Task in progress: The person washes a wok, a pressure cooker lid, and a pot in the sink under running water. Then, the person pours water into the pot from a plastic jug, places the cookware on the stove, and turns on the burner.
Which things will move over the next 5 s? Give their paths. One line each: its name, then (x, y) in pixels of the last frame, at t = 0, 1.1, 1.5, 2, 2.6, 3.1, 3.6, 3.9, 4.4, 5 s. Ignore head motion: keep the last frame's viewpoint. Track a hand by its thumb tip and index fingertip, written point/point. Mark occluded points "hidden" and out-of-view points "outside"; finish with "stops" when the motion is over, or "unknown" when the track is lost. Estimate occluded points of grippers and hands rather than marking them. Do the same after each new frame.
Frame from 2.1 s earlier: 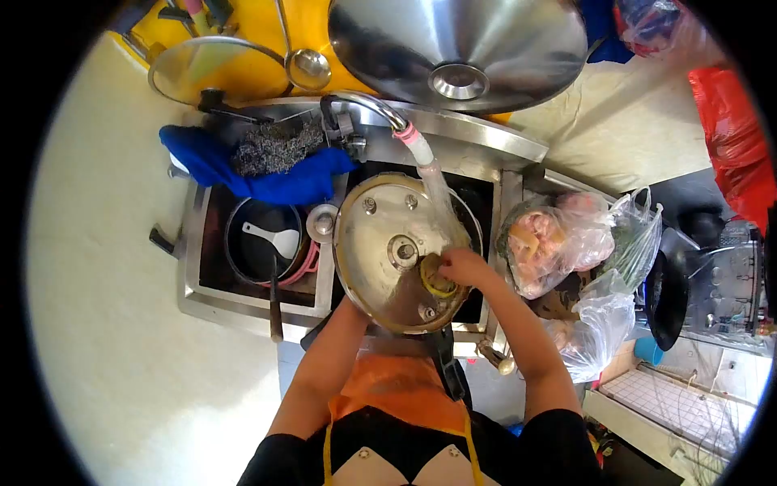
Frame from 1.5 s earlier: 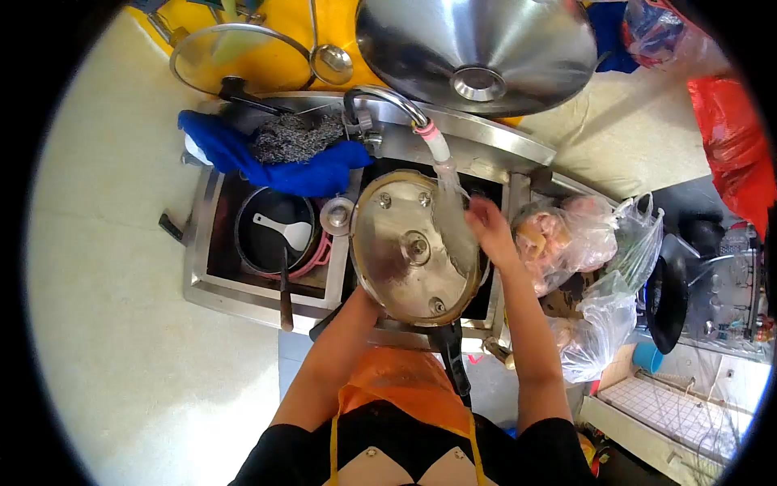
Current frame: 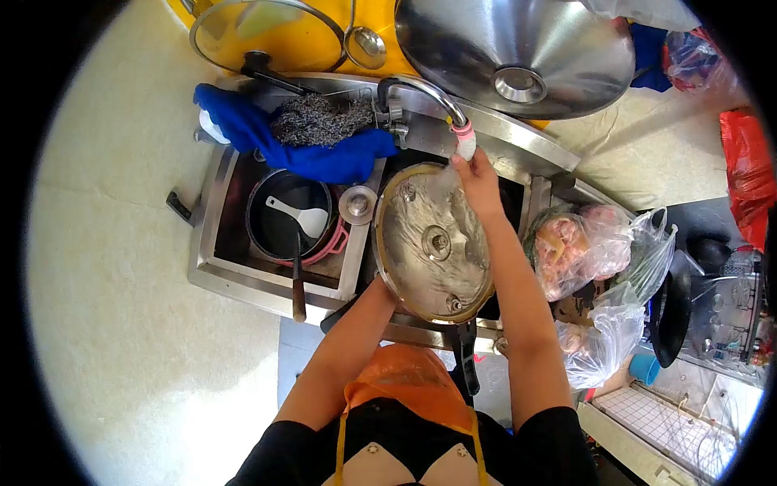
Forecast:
steel pressure cooker lid with black handle: (435, 243) (448, 241) (469, 241) (476, 248) (492, 250) (472, 239) (470, 239) (470, 239) (480, 245) (538, 258)
left hand: (419, 227)/(429, 220) (435, 228)/(445, 221) (450, 240)/(454, 229) (448, 259)/(443, 246) (496, 256)/(494, 240) (484, 175)/(484, 151) (476, 190)/(483, 168) (463, 182)/(470, 166) (479, 222)/(487, 204) (516, 269)/(521, 232)
right hand: (454, 156)/(457, 151) (453, 356)/(480, 333) (463, 345)/(490, 325) (467, 366)/(491, 348) (464, 362)/(471, 348) (466, 346)/(465, 329) (472, 339)/(467, 326) (474, 335)/(466, 323) (461, 362)/(463, 349) (477, 394)/(498, 364)

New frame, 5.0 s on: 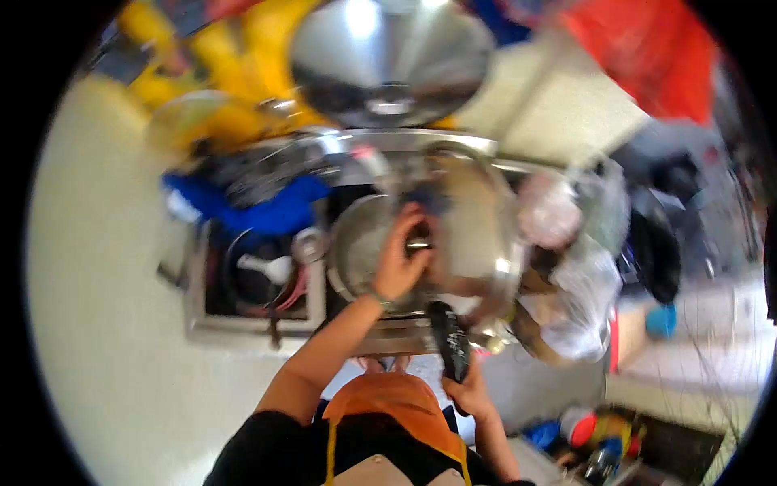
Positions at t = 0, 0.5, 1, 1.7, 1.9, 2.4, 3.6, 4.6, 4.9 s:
steel pressure cooker lid with black handle: (455, 237) (439, 226) (193, 291) (214, 293) (218, 287) (222, 281) stops
yellow dish sponge: (496, 300) (496, 300) (496, 300) (496, 300) (496, 300) (496, 300) (395, 252) (369, 285) (385, 275)
left hand: (430, 251)/(419, 217) (391, 261)/(364, 225) (185, 312)/(160, 299) (214, 302)/(198, 291) (217, 301)/(201, 287) (219, 303)/(205, 286) (333, 330)/(320, 304) stops
right hand: (442, 380)/(457, 348) (453, 377)/(468, 344) (287, 401)/(269, 372) (262, 371)/(256, 364) (252, 370)/(255, 372) (312, 351)/(306, 343) (398, 254)/(394, 245) (361, 289)/(363, 284) (379, 278)/(381, 270)

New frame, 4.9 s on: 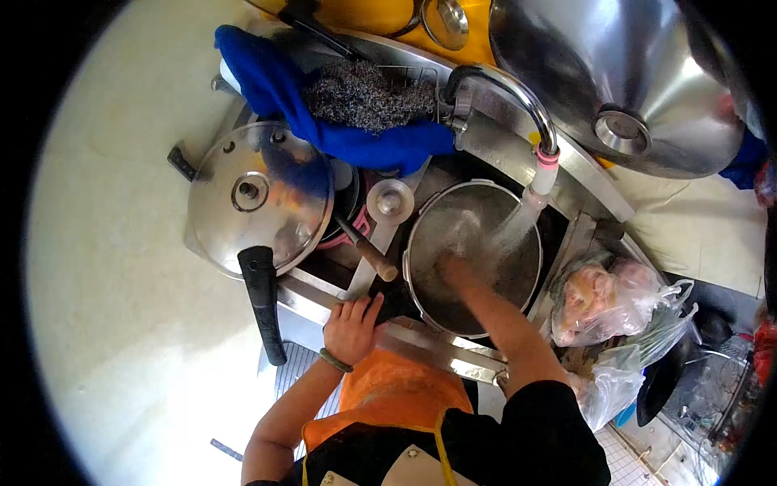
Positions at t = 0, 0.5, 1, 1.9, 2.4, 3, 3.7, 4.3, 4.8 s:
yellow dish sponge: (446, 261) (441, 295) (428, 235) (446, 229) (461, 212) (444, 257) (426, 232) (410, 293) (540, 235)
right hand: (439, 261)/(443, 252) (435, 286)/(438, 280) (414, 235)/(419, 231) (435, 257)/(437, 240) (447, 224)/(450, 213) (439, 256)/(444, 247) (442, 215)/(424, 218) (415, 329)/(407, 301) (506, 249)/(522, 228)

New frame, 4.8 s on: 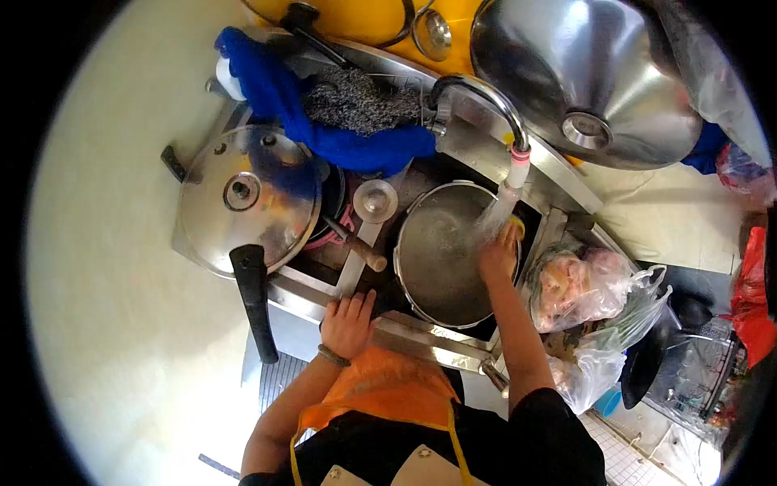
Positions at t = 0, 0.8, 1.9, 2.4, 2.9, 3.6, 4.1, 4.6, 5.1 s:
steel pressure cooker pot with black handle: (458, 254) (458, 254) (458, 254) (458, 254) (458, 254) (455, 256) (452, 249) (451, 246) (460, 275)
yellow dish sponge: (515, 228) (443, 286) hidden hidden hidden hidden hidden hidden hidden
left hand: (376, 319)/(371, 293) (379, 320)/(373, 292) (375, 324)/(370, 298) (461, 241)/(469, 241) (456, 265)/(458, 251) (345, 339)/(337, 315) (393, 339)/(372, 315) (519, 283)/(511, 275) (620, 271)/(613, 266)
right hand: (484, 243)/(497, 223) (439, 285)/(440, 273) (535, 188)/(515, 180) (512, 185)/(487, 181) (455, 213)/(447, 217) (495, 220)/(499, 219) (495, 212)/(498, 220) (481, 219)/(472, 219) (488, 227)/(483, 223)

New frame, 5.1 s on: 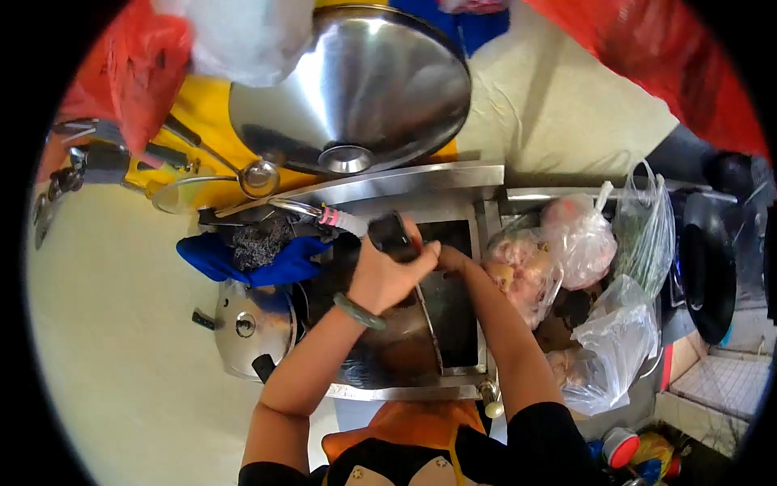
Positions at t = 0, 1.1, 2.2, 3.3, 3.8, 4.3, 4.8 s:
steel pressure cooker pot with black handle: (382, 322) (357, 337) (356, 318) (340, 319) (336, 320) (332, 318) (328, 296)
left hand: (436, 248)/(413, 252) (313, 328)/(301, 321) (295, 333)/(295, 331) (301, 342)/(297, 339) stops
right hand: (427, 262)/(425, 260) (370, 237)/(362, 213) (339, 249)/(350, 241) (344, 238)/(361, 225) (349, 250)/(372, 236) (380, 227)/(371, 234) (381, 289)/(385, 284)

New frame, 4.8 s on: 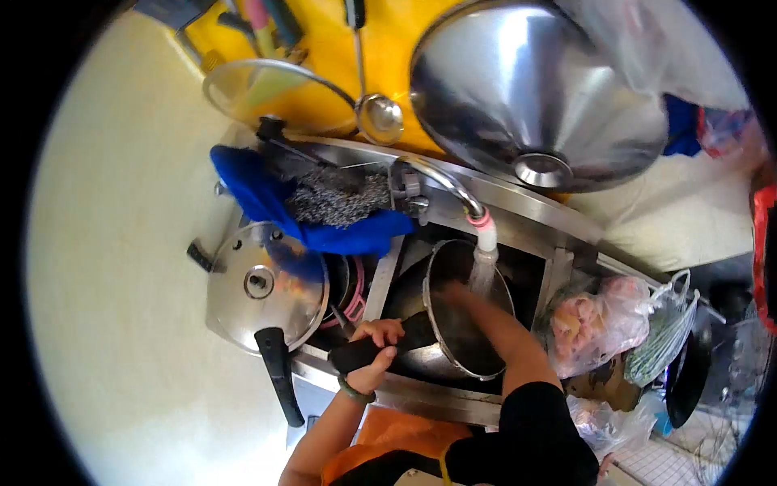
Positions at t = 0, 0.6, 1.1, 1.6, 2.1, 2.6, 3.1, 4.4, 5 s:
steel pressure cooker pot with black handle: (455, 310) (448, 308) (446, 307) (445, 322) (468, 315) (468, 338) (459, 372) (441, 427) (453, 485)
left hand: (397, 352)/(380, 342) (395, 353)/(380, 345) (392, 349)/(377, 341) (392, 350)/(377, 342) (424, 365)/(408, 351) (584, 334)/(578, 331) (637, 318)/(630, 318) unknown
right hand: (428, 291)/(431, 285) (459, 351)/(462, 353) (448, 354)/(448, 347) (439, 211)/(430, 218) (485, 235)/(476, 237) (490, 279)/(487, 279) (479, 309)/(473, 299) (481, 347)/(462, 344) (473, 383)/(462, 369)

